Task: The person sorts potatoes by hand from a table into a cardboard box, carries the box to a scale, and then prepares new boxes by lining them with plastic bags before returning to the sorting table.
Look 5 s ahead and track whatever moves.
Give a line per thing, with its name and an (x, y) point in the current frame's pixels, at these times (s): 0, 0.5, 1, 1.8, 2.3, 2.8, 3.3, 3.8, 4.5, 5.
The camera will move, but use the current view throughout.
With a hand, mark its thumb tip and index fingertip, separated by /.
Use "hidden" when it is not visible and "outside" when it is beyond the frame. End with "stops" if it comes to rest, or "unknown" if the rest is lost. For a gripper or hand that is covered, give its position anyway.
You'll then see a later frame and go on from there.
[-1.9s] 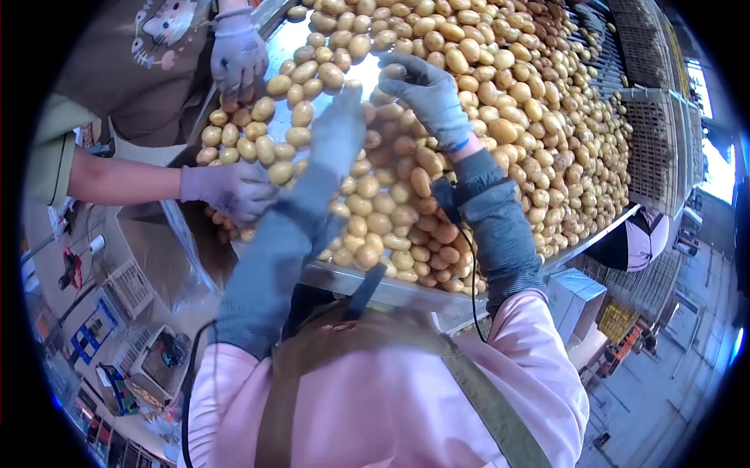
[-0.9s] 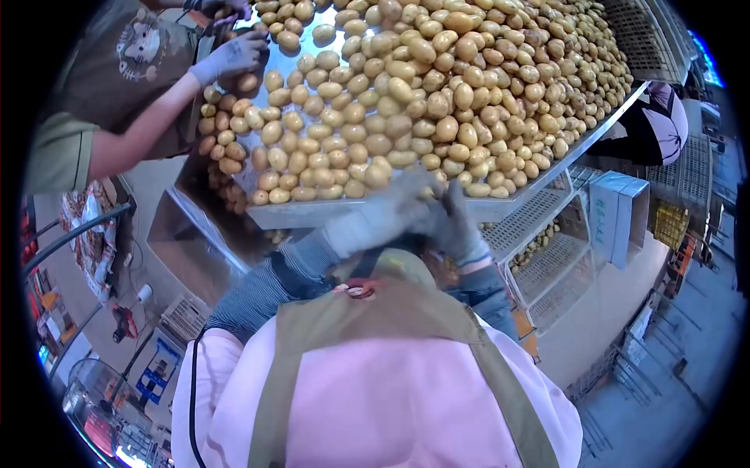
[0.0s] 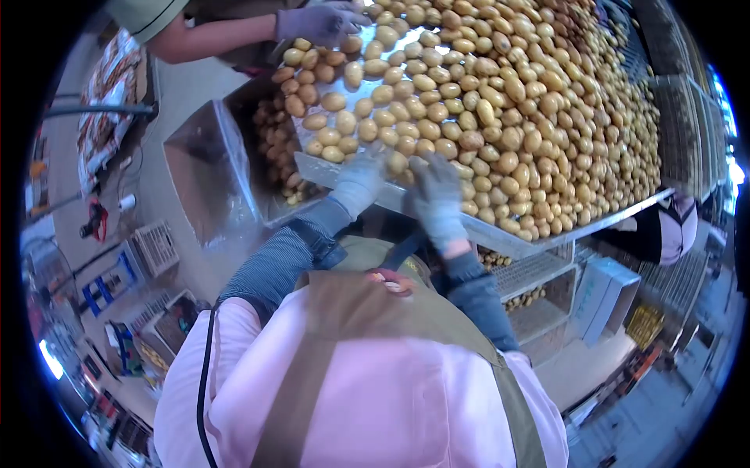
left hand: (383, 167)/(387, 151) (334, 184)/(339, 174) (373, 166)/(376, 157) (432, 150)/(440, 139) (416, 162)/(419, 156) (423, 186)/(429, 180) (406, 150)/(411, 144) (438, 110)/(437, 95) (434, 204)/(436, 189) (412, 167)/(414, 165)
right hand: (419, 187)/(416, 158) (450, 68)/(458, 51) (413, 69)/(422, 70) (468, 50)/(478, 32) (398, 139)/(408, 102) (426, 133)/(433, 102) (482, 111)/(479, 99) (515, 161)/(518, 151) (488, 211)/(506, 196) (476, 195)/(474, 184)

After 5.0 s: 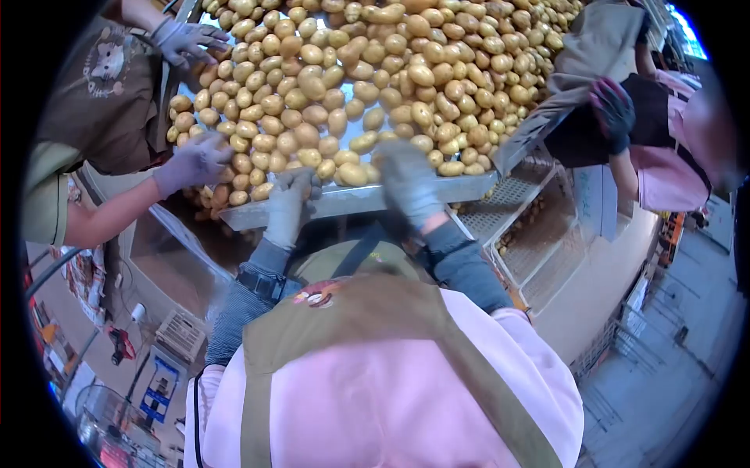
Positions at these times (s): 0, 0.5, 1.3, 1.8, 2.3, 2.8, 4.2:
handful of large potatoes: hidden hidden hidden hidden hidden (421, 20) (459, 163)
left hand: (308, 173)/(313, 168) (329, 166)/(331, 152) (362, 187)/(367, 173) outside (349, 61)/(357, 39) (395, 38)/(401, 11) (469, 103)/(486, 90)
right hand: (387, 163)/(380, 153) (363, 128)/(360, 115) (420, 79)/(416, 76) (333, 116)/(323, 92) outside (427, 59)/(431, 43) (459, 162)/(451, 142)

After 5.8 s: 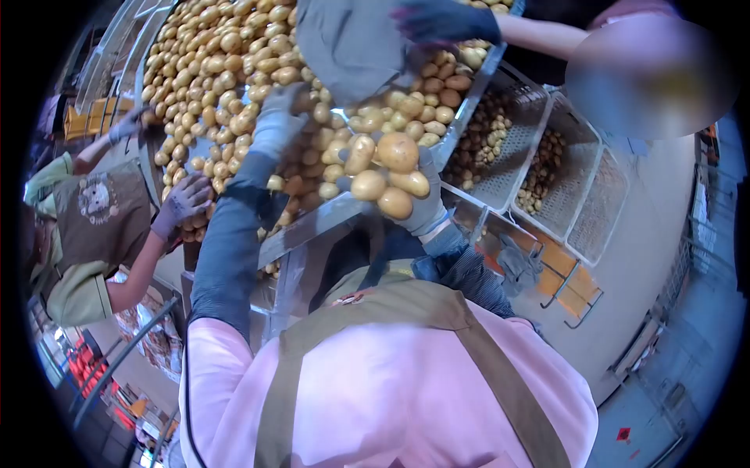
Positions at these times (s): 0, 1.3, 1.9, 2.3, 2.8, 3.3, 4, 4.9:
oval yellow potato: hidden hidden hidden hidden hidden (224, 143) (299, 176) (284, 151)
small yellow potato: hidden hidden hidden hidden hidden (208, 124) (318, 206) hidden
left hand: (299, 111)/(304, 83) (368, 226)/(369, 208) (276, 287)/(275, 276) (269, 252)/(271, 242) (246, 199)/(250, 189) (220, 159)/(218, 152) (260, 161)/(259, 151) (259, 174)/(261, 153)
right hand: (414, 143)/(372, 140) (508, 182)/(514, 186) (261, 217)/(238, 205) (262, 141)/(237, 131) (246, 113)/(243, 111) (224, 161)/(209, 135) (302, 166)/(293, 169) (277, 165)/(284, 133)

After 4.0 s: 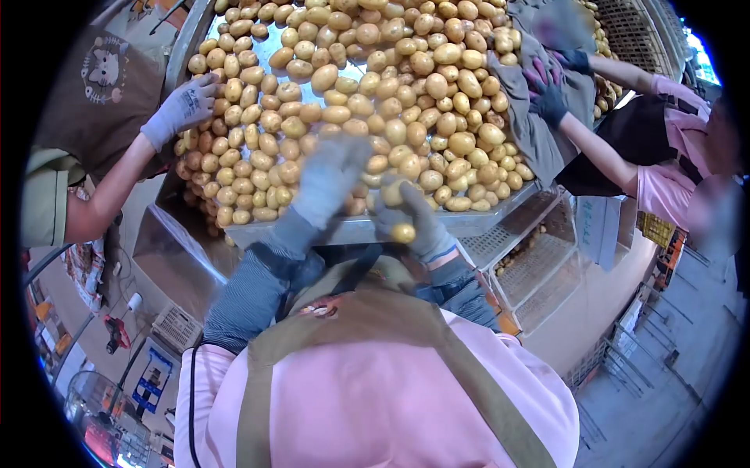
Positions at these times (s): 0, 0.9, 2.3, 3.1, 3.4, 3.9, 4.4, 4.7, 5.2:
oval yellow potato: (394, 193) (424, 177) (594, 309) hidden hidden hidden hidden hidden hidden
small yellow potato: (402, 233) hidden hidden (484, 322) hidden hidden hidden hidden hidden
small yellow potato: hidden hidden hidden hidden hidden hidden (282, 243) (281, 259) (269, 233)
left hand: (366, 156)/(365, 143) (380, 180)/(381, 153) (429, 282)/(420, 289) (412, 278)/(412, 270) (354, 285)/(362, 272) (302, 282)/(307, 262) (266, 237)/(284, 218) (273, 244)/(287, 242) (264, 236)/(269, 216)
right hand: (408, 189)/(386, 181) (419, 191)/(425, 156) (598, 307)/(599, 302) (497, 315)/(488, 312) (543, 301)/(544, 294) (279, 211)/(270, 196) (300, 222)/(292, 194) (290, 189)/(278, 155) (288, 208)/(277, 172)

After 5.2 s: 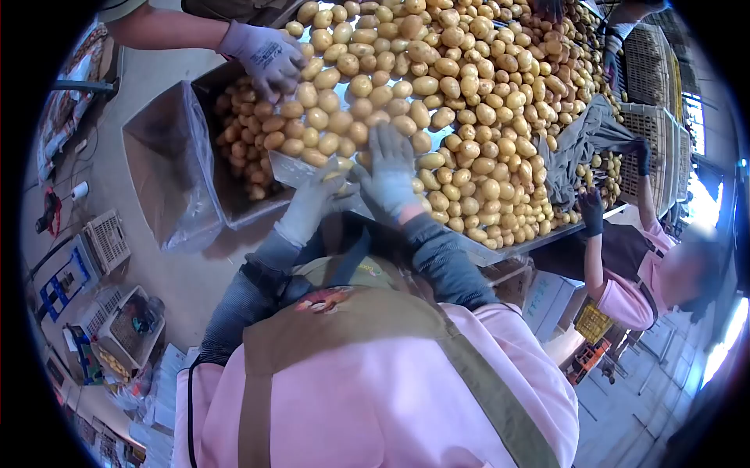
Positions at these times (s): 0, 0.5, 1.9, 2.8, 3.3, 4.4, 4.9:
plastic-lined cardboard box of potatoes: (244, 143) (244, 143) (244, 143) (247, 143) (294, 227) (334, 353) (337, 362)
small yellow potato: (336, 178) (315, 196) hidden hidden hidden hidden hidden
left hand: (338, 177)/(340, 163) (314, 182)/(323, 176) (228, 175)/(233, 159) (223, 75)/(222, 69) (242, 152)/(240, 148) (368, 142)/(373, 123) (410, 400)/(412, 390)
right hand: (358, 166)/(372, 129) (357, 157)/(366, 122) (278, 152)/(289, 124) (279, 206)/(279, 209) (323, 287)/(322, 283) (343, 400)/(344, 397) (344, 399)/(343, 397)

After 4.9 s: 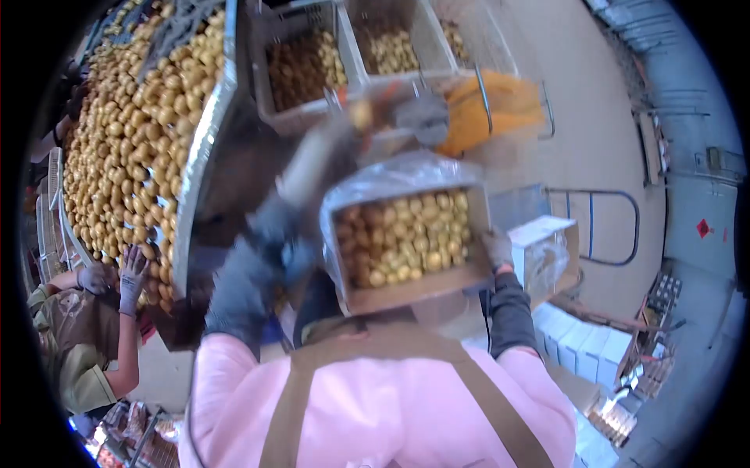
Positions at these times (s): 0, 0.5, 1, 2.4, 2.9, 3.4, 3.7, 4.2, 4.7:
plastic-lined cardboard box of potatoes: (404, 238) (418, 239) (432, 232) (419, 237) (424, 234) (443, 221) (443, 222) (435, 228) (443, 220)
small tan potato: hidden hidden hidden hidden hidden hidden (470, 228) (419, 126) hidden
left hand: (369, 170)/(370, 160) (346, 273)/(339, 272) (367, 263)/(366, 267) (349, 264)/(340, 264) (365, 261)/(363, 264) (372, 254)/(367, 252) (378, 247)/(370, 250) stops
right hand: (482, 233)/(486, 231) (481, 229)/(480, 229) (493, 223)/(494, 226) (475, 222)/(473, 213) (464, 200)/(461, 197) (501, 191)/(499, 187) (477, 234)/(475, 217) (449, 143)/(452, 120) (501, 228)/(501, 230)

